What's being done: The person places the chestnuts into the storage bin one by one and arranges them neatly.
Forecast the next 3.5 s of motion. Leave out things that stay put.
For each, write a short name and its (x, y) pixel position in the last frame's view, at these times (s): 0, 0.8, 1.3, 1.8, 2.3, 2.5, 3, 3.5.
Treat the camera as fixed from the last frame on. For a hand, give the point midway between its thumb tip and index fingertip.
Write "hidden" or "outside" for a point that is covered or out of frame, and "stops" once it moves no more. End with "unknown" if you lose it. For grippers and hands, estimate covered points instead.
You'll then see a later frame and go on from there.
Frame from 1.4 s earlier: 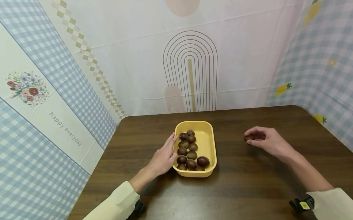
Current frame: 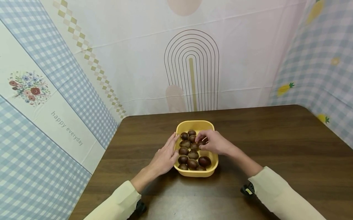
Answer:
dark brown chestnut: (203, 141) (201, 150) (203, 152) stops

